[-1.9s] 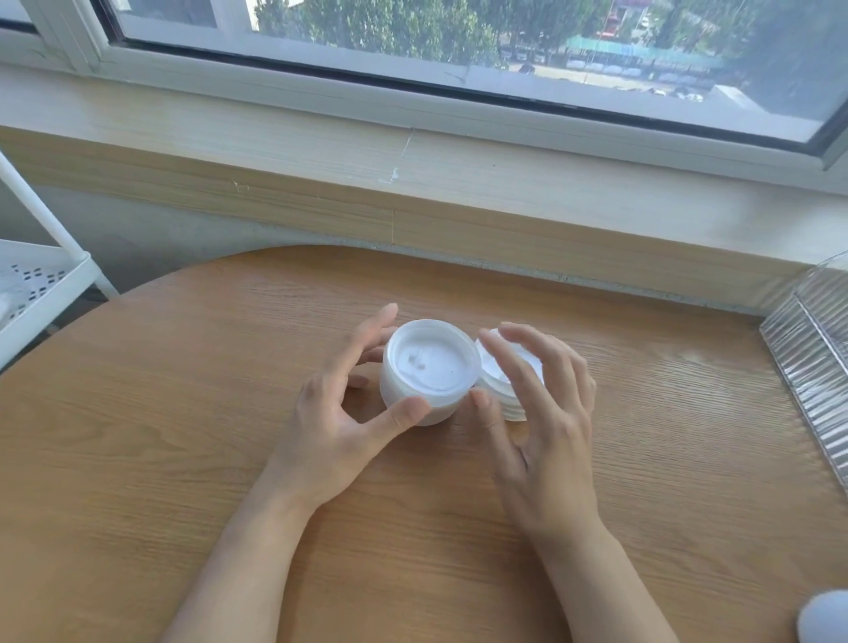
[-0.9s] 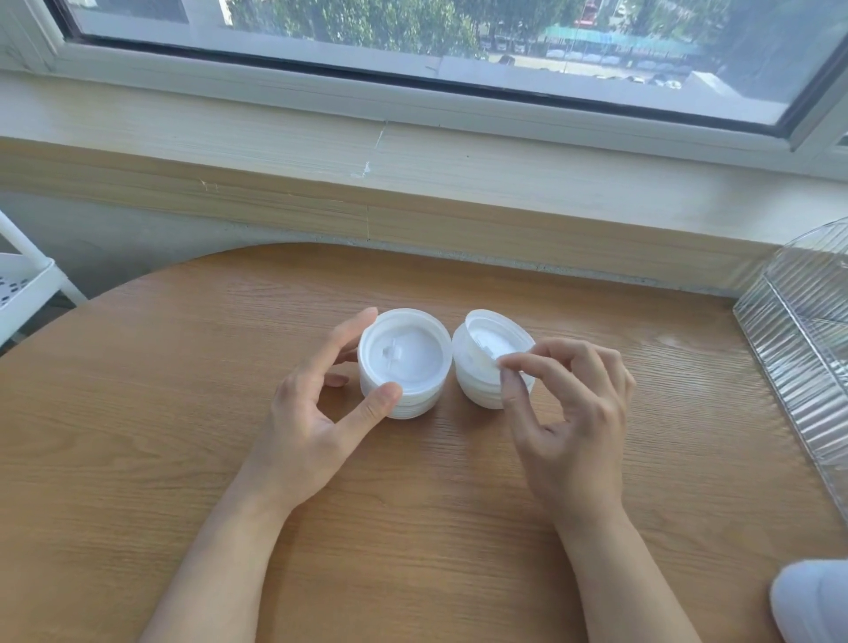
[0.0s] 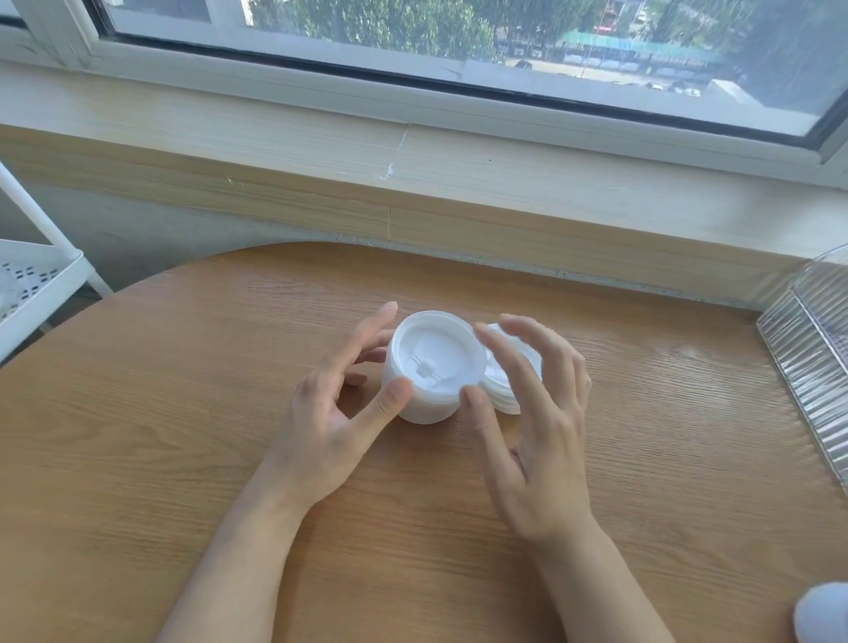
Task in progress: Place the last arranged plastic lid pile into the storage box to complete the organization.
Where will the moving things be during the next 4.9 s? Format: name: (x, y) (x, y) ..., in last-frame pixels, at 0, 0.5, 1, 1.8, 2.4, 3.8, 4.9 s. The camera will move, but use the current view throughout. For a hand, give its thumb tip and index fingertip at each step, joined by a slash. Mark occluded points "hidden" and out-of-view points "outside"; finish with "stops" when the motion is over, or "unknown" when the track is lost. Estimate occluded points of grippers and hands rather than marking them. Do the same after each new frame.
white plastic lid: (511, 358) (511, 358) (511, 358) (482, 330) (443, 351) (444, 352) hidden
white plastic lid: hidden hidden hidden hidden hidden (528, 362) (456, 336)
left hand: (411, 381)/(398, 312) (408, 380)/(414, 323) (405, 377)/(403, 313) (410, 378)/(408, 315) (394, 356)/(389, 297) (407, 367)/(405, 310) (414, 377)/(411, 312)
right hand: (476, 378)/(477, 335) (462, 377)/(472, 335) (521, 386)/(522, 377) (498, 369)/(489, 370) (476, 375)/(486, 321) (515, 392)/(518, 396) (483, 375)/(478, 376)

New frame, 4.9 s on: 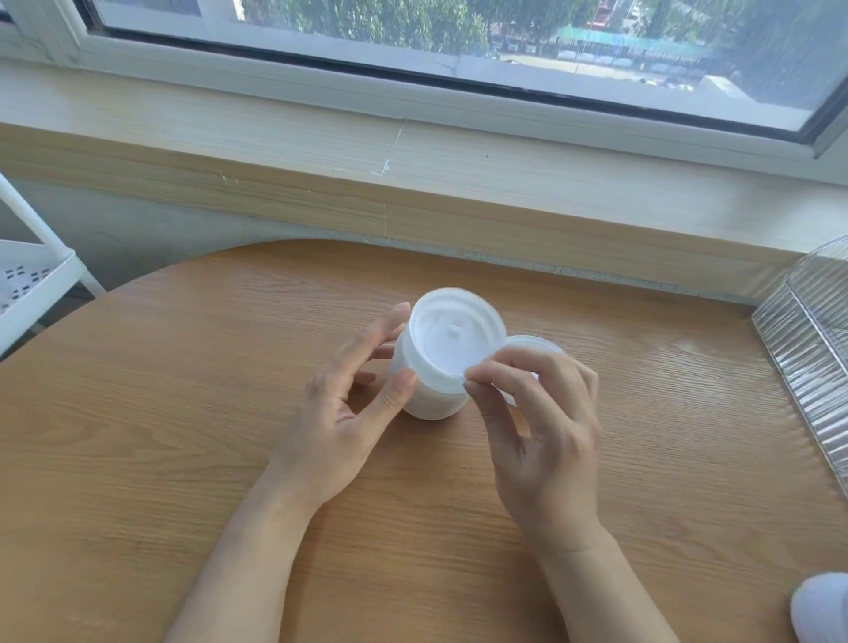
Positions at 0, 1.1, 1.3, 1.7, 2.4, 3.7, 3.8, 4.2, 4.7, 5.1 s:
white plastic lid: (456, 333) (439, 348) (445, 346) (448, 345) (448, 345) hidden hidden hidden hidden hidden
white plastic lid: hidden (531, 366) (531, 366) (531, 366) (542, 353) (449, 340) (449, 333) (465, 347) hidden hidden
white plastic lid: hidden hidden hidden hidden hidden (539, 313) (531, 309) (545, 313) (464, 340) (458, 345)
right hand: (483, 371)/(479, 373) (457, 369)/(477, 318) (476, 381)/(498, 322) (532, 390)/(531, 389) (549, 370)/(543, 368) (532, 366)/(520, 362) (527, 365)/(513, 364) (566, 361)/(552, 357) (490, 371)/(487, 355) (504, 364)/(507, 320)

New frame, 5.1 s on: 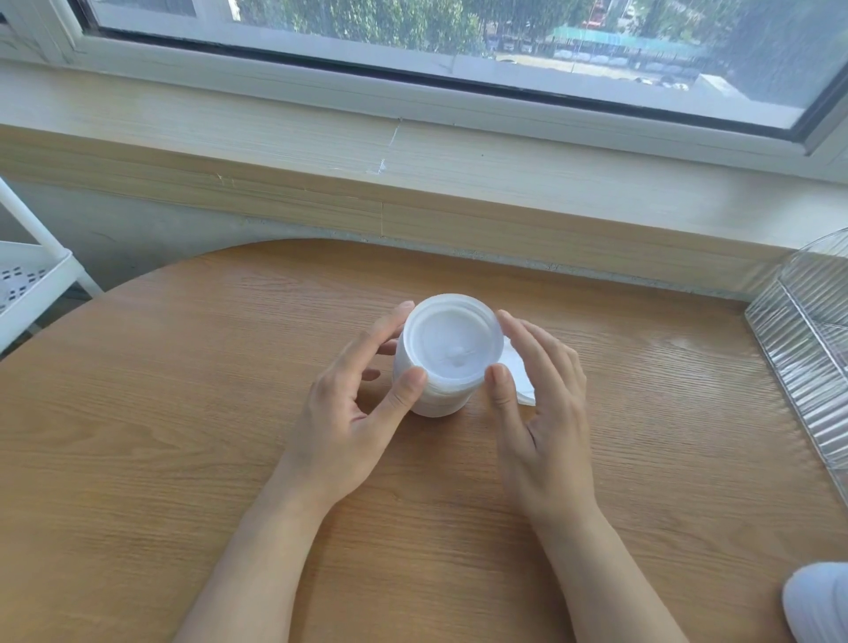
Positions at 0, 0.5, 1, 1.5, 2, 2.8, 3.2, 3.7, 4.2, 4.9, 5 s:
white plastic lid: hidden (525, 370) (525, 370) (522, 363) (514, 314) (461, 337) (454, 342) (466, 337) (466, 337) hidden hidden
white plastic lid: hidden hidden hidden hidden (535, 375) (535, 375) (535, 375) (535, 375) (557, 341) (482, 335) (481, 335)
left hand: (421, 369)/(414, 309) (422, 373)/(417, 315) (417, 369)/(408, 310) (419, 372)/(410, 310) (436, 373)/(425, 309) (436, 367)/(423, 306) (430, 368)/(419, 312) (434, 368)/(421, 307) stops
right hand: (499, 360)/(502, 317) (477, 369)/(486, 326) (514, 372)/(521, 343) (527, 380)/(524, 386) (525, 361)/(514, 353) (498, 357)/(504, 311) (480, 361)/(488, 314) (514, 398)/(522, 382) (560, 362)/(555, 362) (492, 370)/(486, 354) (512, 362)/(520, 314)

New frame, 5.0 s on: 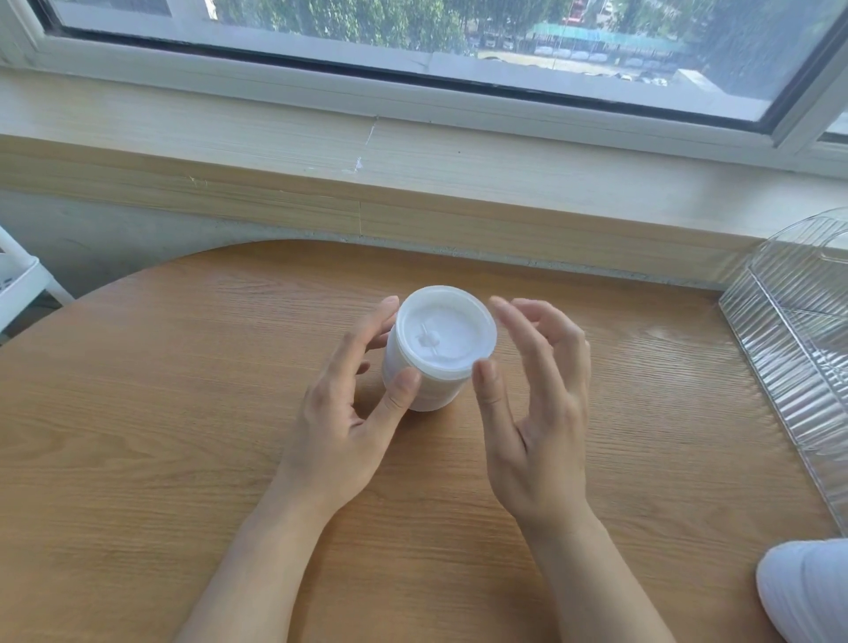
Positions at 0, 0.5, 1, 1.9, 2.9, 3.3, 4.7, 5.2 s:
stack of white plastic lids: (437, 353) (436, 351) (430, 349) (618, 539) (709, 642) stops
clear plastic storage box: (795, 341) (795, 341) (795, 341) (795, 341) (795, 341) (795, 341) outside outside
left hand: (414, 369)/(393, 302) (410, 365)/(406, 304) (414, 361)/(403, 305) (630, 613)/(625, 513) outside outside outside (823, 262)/(826, 241)
right hand: (486, 356)/(493, 309) (475, 358)/(484, 307) (454, 363)/(473, 310) (707, 640)/(734, 541) outside outside outside outside

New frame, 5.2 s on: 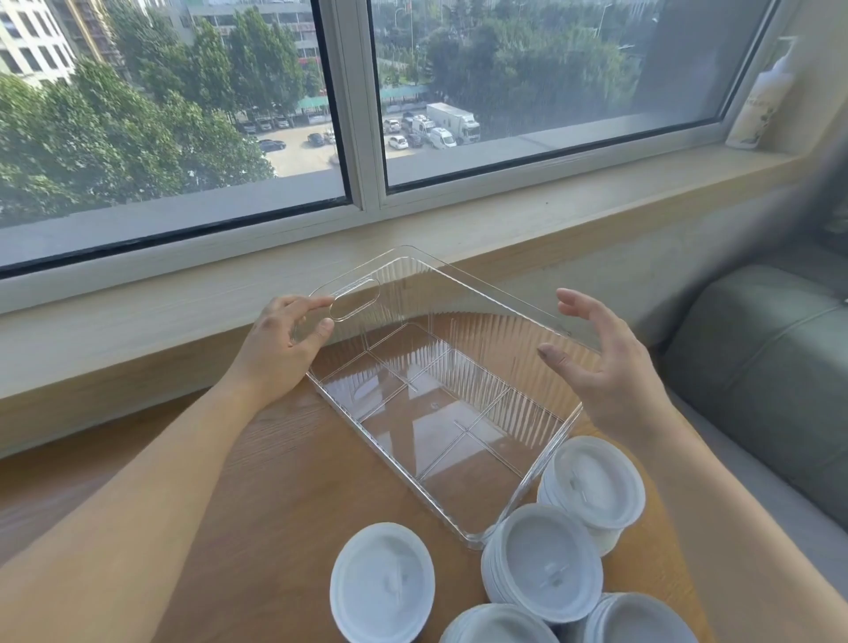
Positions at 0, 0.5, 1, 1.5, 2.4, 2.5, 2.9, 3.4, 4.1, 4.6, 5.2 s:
clear plastic storage box: (444, 391) (418, 404) (391, 408) (365, 417) (187, 438) (183, 434) (174, 425) (181, 425) stops
left hand: (329, 321)/(335, 300) (286, 349)/(295, 325) (257, 357)/(263, 330) (213, 379)/(212, 343) outside outside outside outside outside outside outside
right hand: (542, 347)/(556, 294) (518, 342)/(527, 295) (496, 313)/(507, 283) (493, 387)/(504, 348) (333, 345)/(327, 327) (325, 340)/(322, 323) (312, 333)/(315, 316) (281, 431)/(279, 362) outside outside outside

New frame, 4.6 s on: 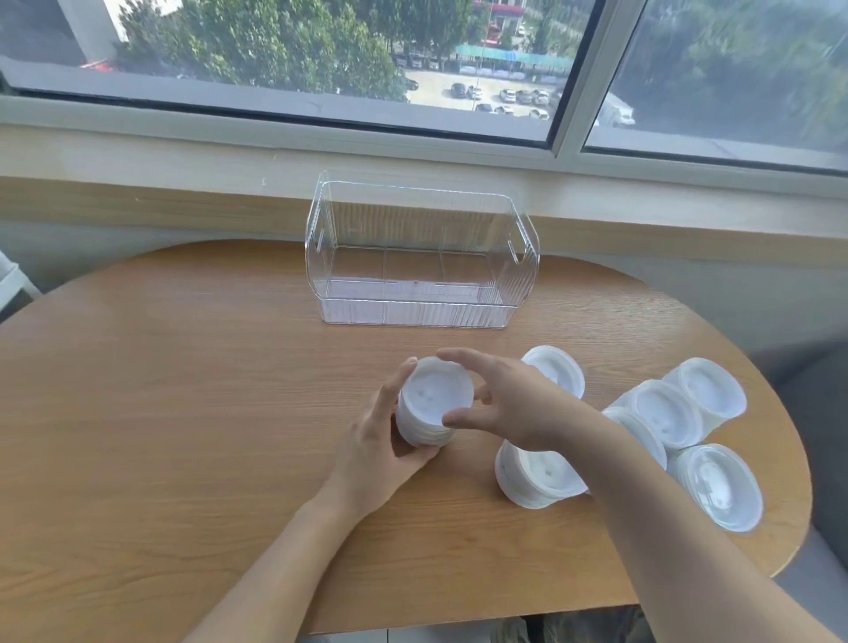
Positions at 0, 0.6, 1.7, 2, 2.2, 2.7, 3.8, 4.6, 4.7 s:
stack of white plastic lids: (433, 402) (354, 369) (387, 226) (376, 233) (374, 231) (356, 226) stops
stack of white plastic lids: (537, 475) (537, 475) (537, 475) (537, 475) (537, 475) (537, 475) (537, 475) (535, 455) (532, 453)
left hand: (443, 447)/(414, 361) (369, 418)/(331, 331) (393, 261)/(359, 185) (385, 263)/(355, 221) (377, 264)/(344, 218) (372, 261)/(334, 212) (468, 430)/(442, 342) (541, 510)/(512, 405) (541, 502)/(511, 401)
right hand: (440, 419)/(434, 350) (382, 417)/(389, 325) (387, 254)/(395, 231) (372, 256)/(382, 234) (368, 253)/(379, 232) (355, 251)/(367, 230) (500, 376)/(510, 308) (560, 481)/(571, 403) (556, 479)/(567, 401)

